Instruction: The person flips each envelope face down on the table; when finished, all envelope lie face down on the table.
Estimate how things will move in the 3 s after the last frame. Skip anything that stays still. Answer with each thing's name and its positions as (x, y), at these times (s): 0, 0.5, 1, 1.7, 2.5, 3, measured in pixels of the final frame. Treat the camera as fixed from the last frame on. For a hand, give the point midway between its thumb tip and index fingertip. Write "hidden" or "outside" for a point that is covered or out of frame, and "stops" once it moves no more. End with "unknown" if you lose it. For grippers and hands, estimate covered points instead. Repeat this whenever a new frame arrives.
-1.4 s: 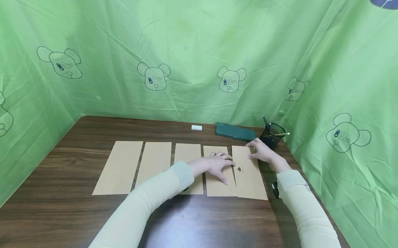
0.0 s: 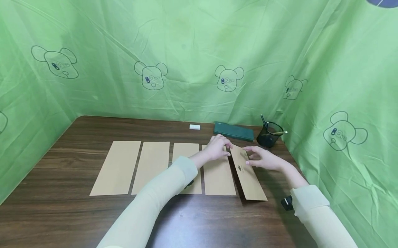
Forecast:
left hand: (231, 152) (231, 148) (236, 142) (234, 159) (231, 169) (232, 168)
right hand: (245, 156) (238, 159) (244, 156) (257, 157) (255, 166) (254, 167)

